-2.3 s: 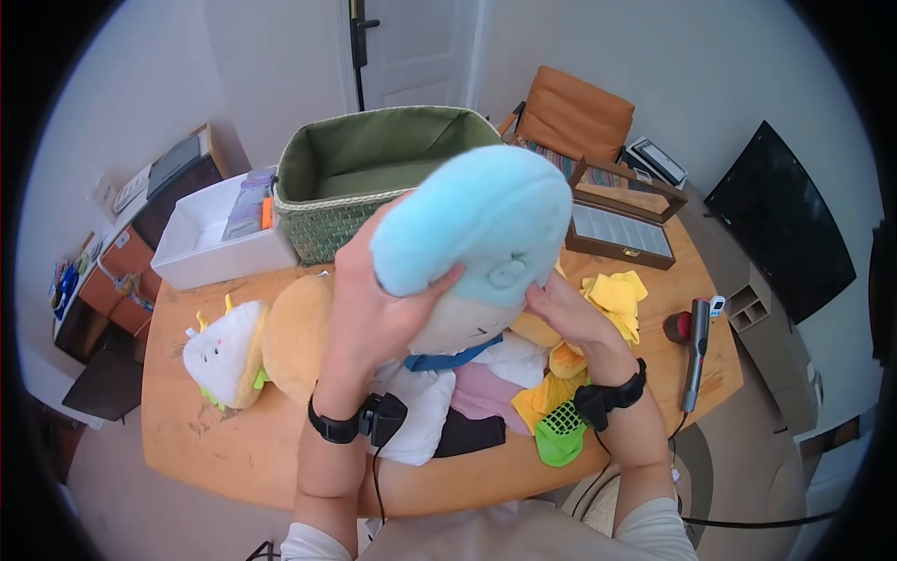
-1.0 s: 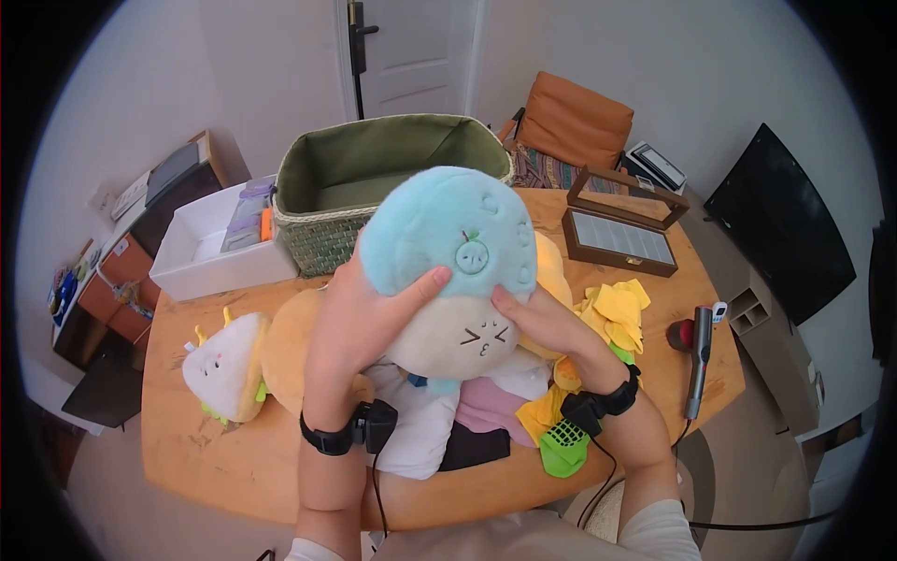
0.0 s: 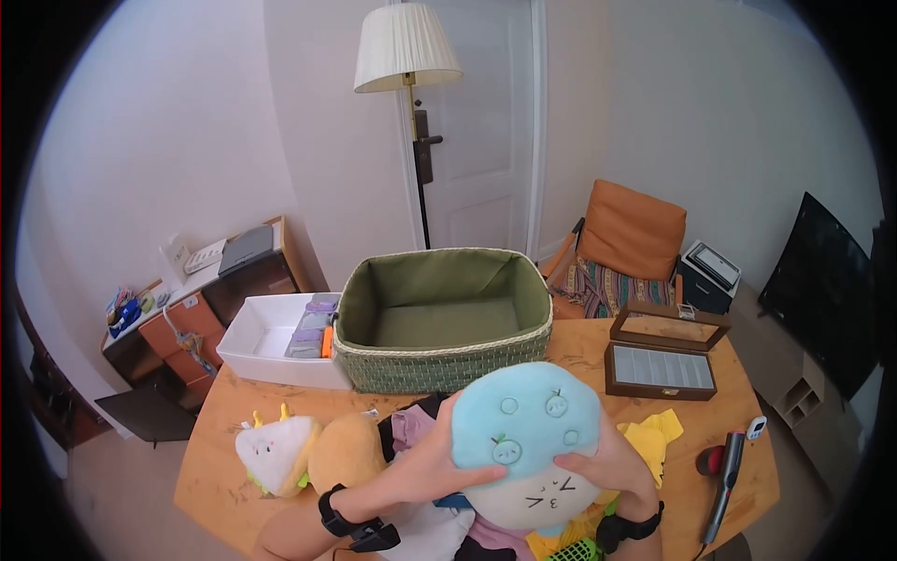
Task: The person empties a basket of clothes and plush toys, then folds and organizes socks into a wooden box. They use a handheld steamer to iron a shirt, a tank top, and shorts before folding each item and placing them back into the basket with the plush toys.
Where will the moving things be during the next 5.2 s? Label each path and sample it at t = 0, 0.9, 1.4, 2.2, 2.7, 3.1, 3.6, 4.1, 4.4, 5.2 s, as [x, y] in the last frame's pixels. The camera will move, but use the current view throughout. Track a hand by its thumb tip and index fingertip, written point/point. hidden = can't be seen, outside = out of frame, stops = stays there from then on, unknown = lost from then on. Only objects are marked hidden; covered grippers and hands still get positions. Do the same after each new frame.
blue and white mushroom plush: [527, 449] [556, 330] [585, 329] [504, 316] [504, 326] [511, 292] [504, 319] [509, 312] stops
orange bear plush: [346, 453] [346, 453] [346, 453] [346, 453] [346, 453] [346, 453] [346, 453] [354, 471] [375, 478] [364, 466]
green woven basket: [442, 320] [442, 320] [432, 337] [442, 339] [436, 334] [443, 332] [441, 335] [442, 344] stops
left hand: [504, 471]/[478, 393] [452, 308]/[450, 301] [454, 404]/[450, 372] [455, 415]/[452, 371] [449, 421]/[451, 374] [445, 420]/[451, 374] [443, 413]/[445, 370] [337, 516]/[341, 427] [361, 530]/[365, 458] [357, 490]/[341, 458]
right hand: [552, 460]/[565, 394] [573, 366]/[596, 317] [613, 353]/[633, 322] [507, 338]/[528, 301] [492, 332]/[509, 282] [508, 278]/[519, 244] [501, 313]/[514, 298] outside [507, 558]/[499, 533] [533, 555]/[532, 512]

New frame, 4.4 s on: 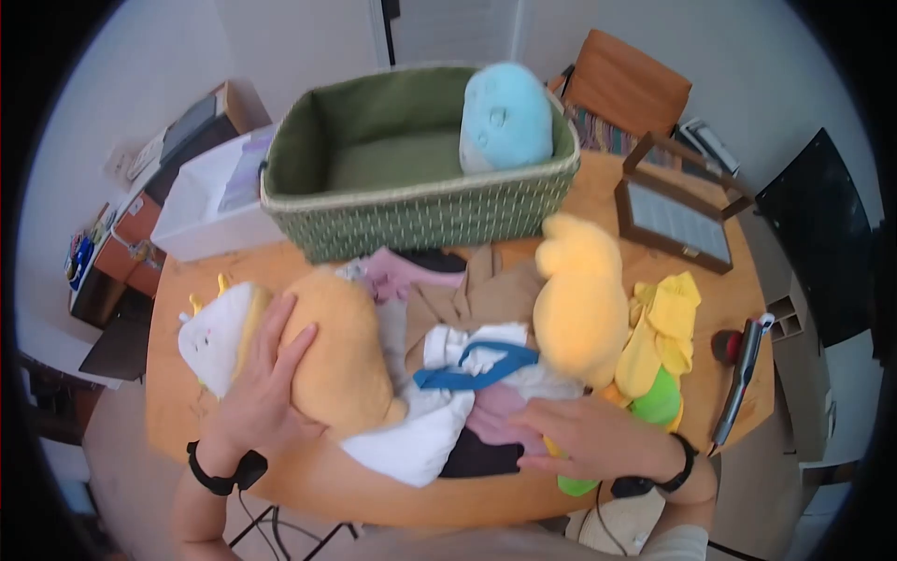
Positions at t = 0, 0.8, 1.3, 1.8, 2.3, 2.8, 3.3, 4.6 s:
orange bear plush: [336, 353] [314, 344] [504, 234] [484, 267] [465, 284] [495, 306] [514, 345] [430, 32]
left hand: [328, 433]/[316, 327] [307, 381]/[269, 334] [398, 254]/[379, 167] [400, 261]/[371, 181] [429, 328]/[404, 222] [460, 334]/[449, 231] [458, 376]/[484, 273] [423, 395]/[447, 352]
right hand: [526, 462]/[513, 425] [564, 461]/[562, 395] [554, 305]/[531, 267] [569, 367]/[539, 357] [539, 375]/[534, 319] [542, 331]/[552, 258] [536, 395]/[536, 263] [435, 61]/outside

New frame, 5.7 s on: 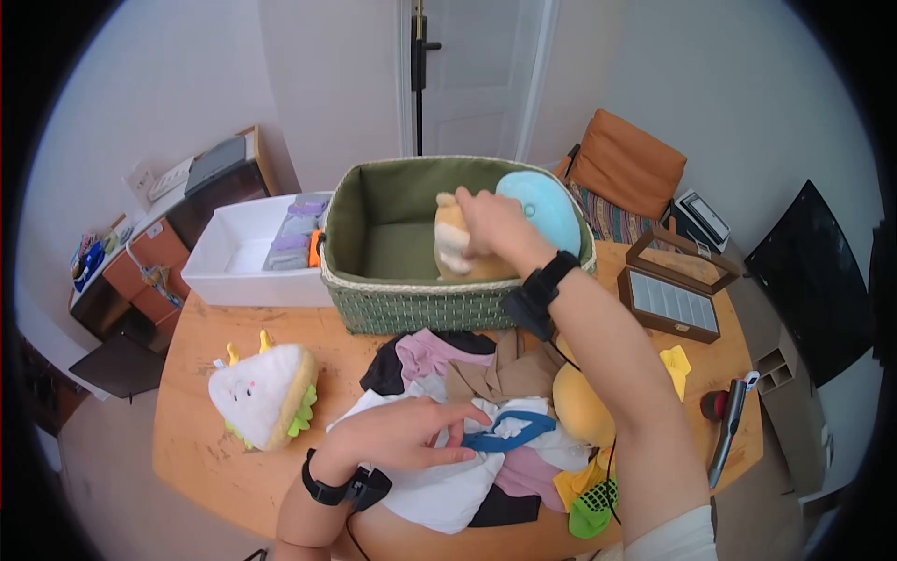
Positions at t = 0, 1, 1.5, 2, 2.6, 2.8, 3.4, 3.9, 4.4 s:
yellow frog plush: [580, 400] [580, 400] [600, 365] [546, 430] [518, 360] [521, 367] [518, 380] [510, 424] [374, 154]
left hand: [469, 459]/[486, 427] [445, 460]/[455, 433] [478, 466]/[495, 434] [506, 457]/[501, 386] [499, 396]/[468, 332] [501, 403]/[471, 336] [495, 414]/[462, 325] [487, 445]/[466, 346] [377, 153]/[330, 93]
right hand: [467, 258]/[467, 205] [521, 342]/[534, 294] [603, 407]/[617, 350] [590, 453]/[587, 376] [532, 423]/[538, 363] [545, 425]/[544, 368] [552, 420]/[546, 370] [560, 456]/[539, 411] [595, 399]/[586, 360]

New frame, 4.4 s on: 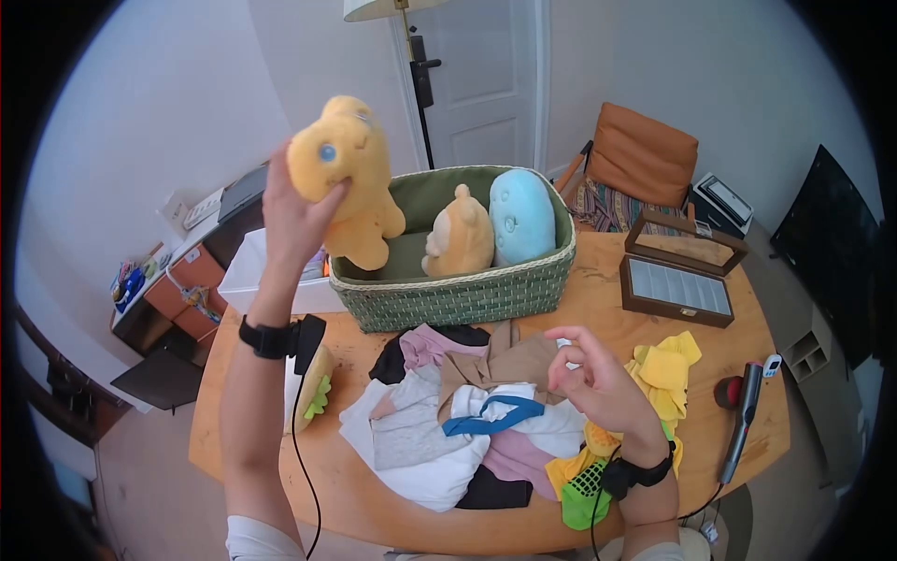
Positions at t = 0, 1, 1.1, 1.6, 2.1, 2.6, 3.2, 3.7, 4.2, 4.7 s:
yellow frog plush: [350, 180] [403, 229] [403, 229] [403, 229] [403, 229] [403, 229] [403, 229] [403, 229] [403, 229] hidden
white sandwich plush: [308, 386] [308, 386] [308, 386] [295, 398] [402, 434] [465, 341] [468, 377] [498, 384] [490, 385] [277, 357]
white fabric organizer box: [252, 275] [252, 275] [252, 275] [252, 275] [252, 275] [252, 275] [252, 275] [280, 276] [288, 383] [251, 401]
left hand: [343, 181]/[305, 140] [368, 330]/[351, 303] [343, 360]/[329, 332] [305, 418]/[291, 366] [402, 454]/[385, 387] [432, 367]/[382, 297] [444, 394]/[443, 327] [269, 306]/[264, 286] [339, 379]/[332, 354] [287, 406]/[271, 322]
right hand: [550, 376]/[547, 340] [541, 401]/[542, 368] [536, 406]/[538, 373] [518, 427]/[516, 396] [477, 459]/[471, 390] [548, 383]/[539, 324] [510, 414]/[503, 372] [539, 414]/[521, 364] [529, 409]/[511, 365] [386, 413]/[379, 364]

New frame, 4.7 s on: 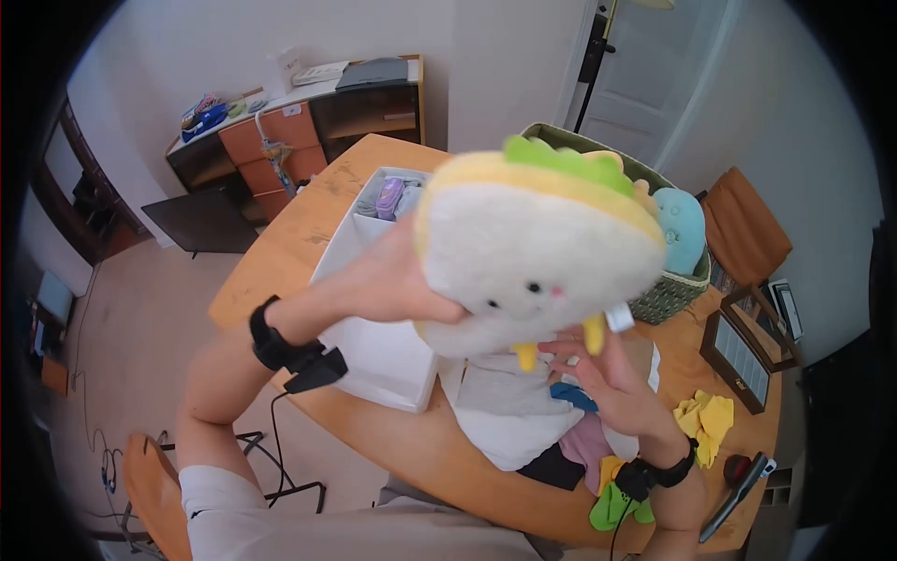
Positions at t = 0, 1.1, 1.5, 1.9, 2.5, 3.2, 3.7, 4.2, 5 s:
yellow frog plush: hidden [588, 156] [476, 208] [383, 293] [379, 309] [380, 164] stops
white sandwich plush: [537, 252] [404, 275] [410, 234] [417, 196] [427, 146] stops
white fabric organizer box: [378, 288] [378, 288] [378, 288] [378, 288] [378, 288] [396, 271] [407, 184] [408, 173] [408, 173]
green sock with black grip grid: [612, 506] [612, 506] [612, 506] [612, 506] [612, 506] [612, 506] [612, 506] [623, 509] [630, 521]
left hand: [465, 310]/[495, 207] [377, 257]/[412, 213] [479, 281]/[474, 123] [348, 316]/[360, 222] [360, 333]/[371, 286] [423, 378]/[406, 376] [390, 236]/[374, 227] [473, 322]/[482, 300] [583, 245]/[570, 211]
right hand: [575, 359]/[567, 305] [615, 174]/[619, 132] [505, 243]/[466, 135] [427, 301]/[413, 215] [459, 325]/[438, 282] [602, 470]/[598, 429] [628, 477]/[634, 436] [628, 491]/[637, 481] [651, 504]/[672, 478]

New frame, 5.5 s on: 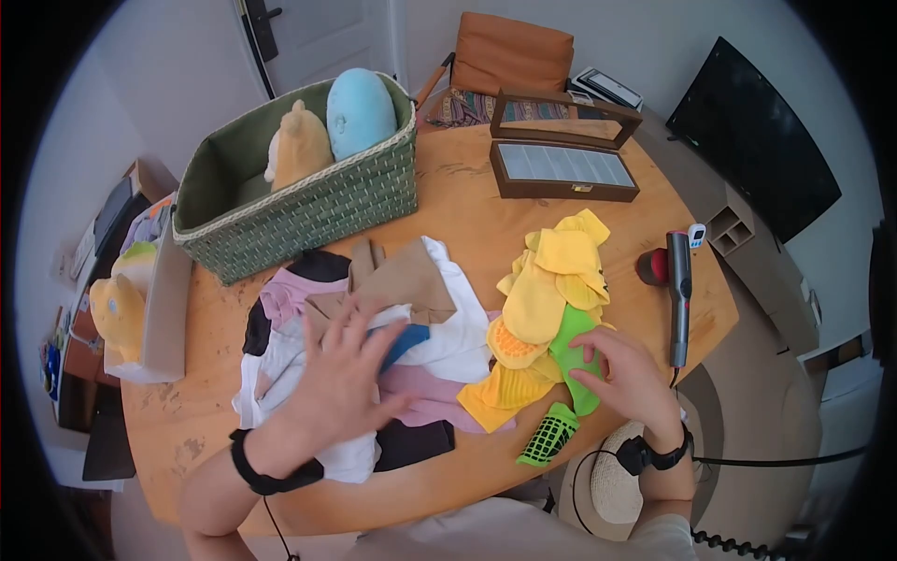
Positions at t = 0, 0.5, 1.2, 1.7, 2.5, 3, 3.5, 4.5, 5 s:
pile of mixed clothes: [367, 351] [347, 360] [278, 371] [246, 384] [224, 408] [223, 431] [228, 431] [191, 439] [186, 451]
green sock with black grip grid: [548, 435] [540, 436] [546, 411] [546, 409] [542, 418] [593, 420] [436, 413] [359, 402] [356, 402]
green sock with black grip grid: [575, 353] [575, 353] [575, 353] [575, 353] [564, 363] [597, 378] [461, 375] [388, 368] [379, 367]
pile of yellow socks: [544, 309] [544, 309] [544, 309] [544, 309] [544, 309] [544, 309] [544, 309] [554, 305] [596, 303]
left hand: [403, 396]/[399, 326] [343, 394]/[341, 374] [358, 427]/[359, 375] [287, 430]/[286, 399] [286, 443]/[263, 410] [269, 491]/[258, 459] [150, 372]/[131, 361] [240, 498]/[231, 472] [331, 425]/[318, 421]
right hand: [576, 377]/[577, 348] [548, 459]/[537, 432] [592, 375]/[597, 358] [562, 419]/[567, 383] [556, 407]/[571, 365] [605, 399]/[610, 379] [458, 422]/[471, 404] [517, 382]/[505, 363] [414, 376]/[388, 350]

